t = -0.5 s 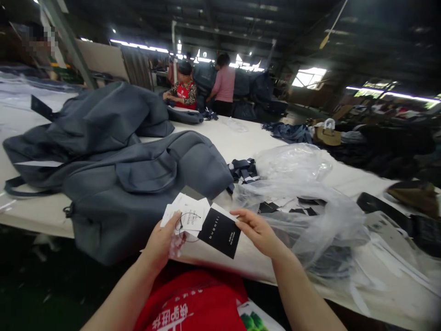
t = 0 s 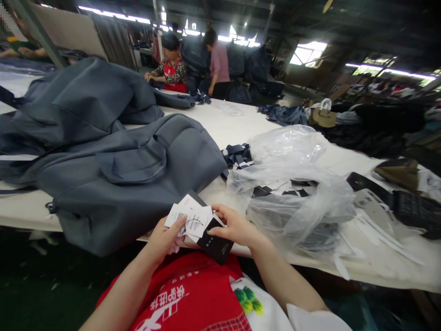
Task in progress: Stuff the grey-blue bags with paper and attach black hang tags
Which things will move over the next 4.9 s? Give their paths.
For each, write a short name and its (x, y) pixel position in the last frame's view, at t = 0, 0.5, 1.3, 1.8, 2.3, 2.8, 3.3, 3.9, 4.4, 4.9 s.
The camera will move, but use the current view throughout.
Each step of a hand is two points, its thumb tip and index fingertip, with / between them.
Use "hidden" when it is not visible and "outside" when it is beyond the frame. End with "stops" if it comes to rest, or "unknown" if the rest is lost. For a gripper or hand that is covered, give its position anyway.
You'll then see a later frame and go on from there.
black and white hang tag set: (201, 228) (204, 221) (197, 219) (193, 227) (187, 224) (196, 229) (208, 228) (203, 236) (197, 224) (189, 234)
black and white hang tag set: (197, 200) (205, 196) (271, 170) (275, 180) stops
crumpled white paper: (178, 242) (176, 237) (172, 236) (171, 246) (167, 241) hidden hidden hidden (184, 234) (181, 234)
left hand: (186, 216)/(184, 228) (185, 214)/(179, 226) (181, 212)/(177, 221) (182, 220)/(182, 226) (178, 216)/(177, 218) (188, 219)/(187, 210) (189, 240)/(203, 228) (197, 240)/(207, 226) (186, 226)/(186, 213) (185, 231)/(187, 215)
right hand: (210, 235)/(206, 211) (223, 207)/(218, 201) (280, 175)/(279, 169) (208, 245)/(197, 218) (206, 237)/(205, 232) (211, 227)/(207, 218) (217, 211)/(213, 202) (207, 227)/(203, 222) (197, 227)/(201, 229) (201, 208)/(203, 216)

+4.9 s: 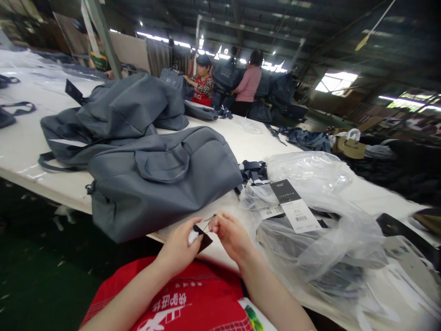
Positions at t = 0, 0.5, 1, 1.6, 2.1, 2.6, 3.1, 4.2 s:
black and white hang tag set: (201, 238) (182, 253) (85, 229) hidden hidden (74, 301) (91, 290) (149, 220)
grey-blue duffel bag: (162, 179) (162, 179) (173, 177) (152, 201) (181, 226) (181, 218) (181, 214) (179, 197)
crumpled white paper: (193, 237) (175, 252) (60, 232) (84, 180) (93, 219) (105, 271) (95, 259) (102, 244)
left hand: (197, 235)/(201, 220) (188, 244)/(190, 249) (87, 212)/(91, 226) (95, 170)/(101, 180) (151, 257)/(160, 253) (156, 225)/(167, 225) (140, 212)/(145, 217) (112, 198)/(131, 199)
right hand: (218, 215)/(218, 224) (190, 211)/(183, 213) (157, 158)/(158, 163) (186, 184)/(180, 183) (175, 176)/(174, 189) (152, 224)/(130, 212) (182, 217)/(184, 223) (153, 286)/(137, 244)

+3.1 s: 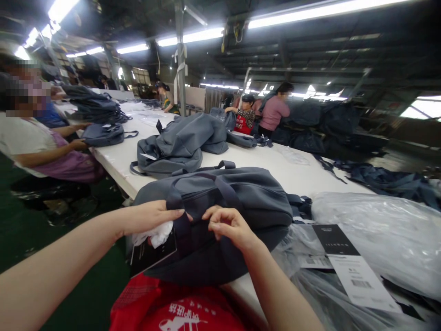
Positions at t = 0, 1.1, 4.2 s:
black and white hang tag set: (152, 253) (188, 221) hidden
grey-blue duffel bag: (214, 221) (219, 210) (179, 113)
left hand: (186, 211)/(187, 217) (170, 197)/(179, 202) unknown
right hand: (214, 224)/(214, 231) (183, 275)/(178, 236) (219, 109)/(219, 110)

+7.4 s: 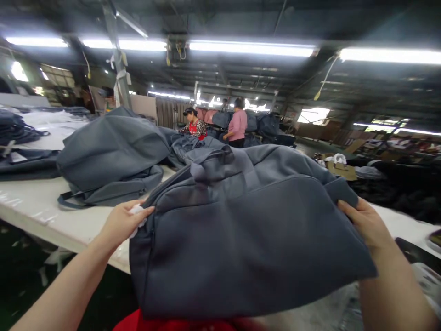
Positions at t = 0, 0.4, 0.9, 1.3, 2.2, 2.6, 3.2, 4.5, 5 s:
grey-blue duffel bag: (248, 230) (205, 218) (197, 209) (192, 208) (192, 208) (192, 208) (198, 210) (202, 216) (200, 221)
crumpled white paper: (136, 216) (118, 218) (132, 249) (168, 260) (181, 267) (173, 278) (140, 204) (202, 223) (104, 221)
piece of white tissue paper: hidden hidden hidden hidden (214, 242) (179, 256) (219, 271) (223, 223) (219, 216)
left hand: (155, 208)/(150, 205) (130, 216)/(128, 212) (144, 231)/(138, 224) (166, 235)/(178, 233) (184, 273)/(190, 270) (183, 277)/(189, 274) (150, 198)/(145, 195) (205, 216)/(205, 212) (112, 218)/(116, 211)

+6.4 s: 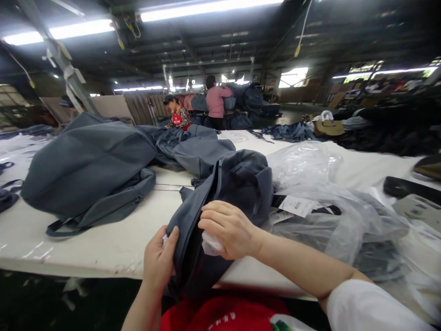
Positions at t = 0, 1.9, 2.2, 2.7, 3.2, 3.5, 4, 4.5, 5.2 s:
grey-blue duffel bag: (220, 211) hidden hidden (189, 227) (189, 227) (189, 227) (189, 227) (188, 226) (187, 224)
crumpled white paper: (165, 240) hidden hidden hidden (179, 304) (209, 320) (115, 312) (131, 330) outside
folded grey-blue shoulder strap: hidden hidden hidden (262, 183) (262, 197) (229, 242) (148, 249) hidden hidden

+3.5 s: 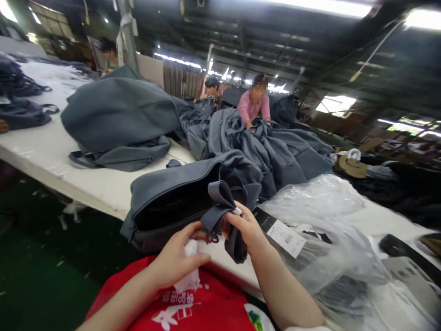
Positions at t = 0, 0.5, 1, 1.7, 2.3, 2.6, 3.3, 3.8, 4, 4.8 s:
grey-blue duffel bag: (189, 202) (189, 202) (193, 195) (193, 193) (198, 192) (198, 193) (193, 201) (193, 201) (193, 206) (198, 205)
crumpled white paper: (191, 267) (123, 229) (126, 250) (117, 270) (127, 255) (123, 252) (110, 247) (185, 170) (198, 169) hidden
folded grey-blue shoulder strap: (226, 219) (161, 195) hidden hidden hidden hidden (162, 225) stops
left hand: (207, 252)/(208, 224) (131, 209)/(133, 207) (133, 229)/(132, 237) (111, 246)/(121, 251) (133, 238)/(134, 240) (133, 239)/(135, 241) (119, 230)/(117, 224) (201, 159)/(200, 160) (220, 167)/(219, 157) (217, 171)/(216, 175)
right hand: (225, 213)/(223, 213) (178, 205)/(168, 189) unknown

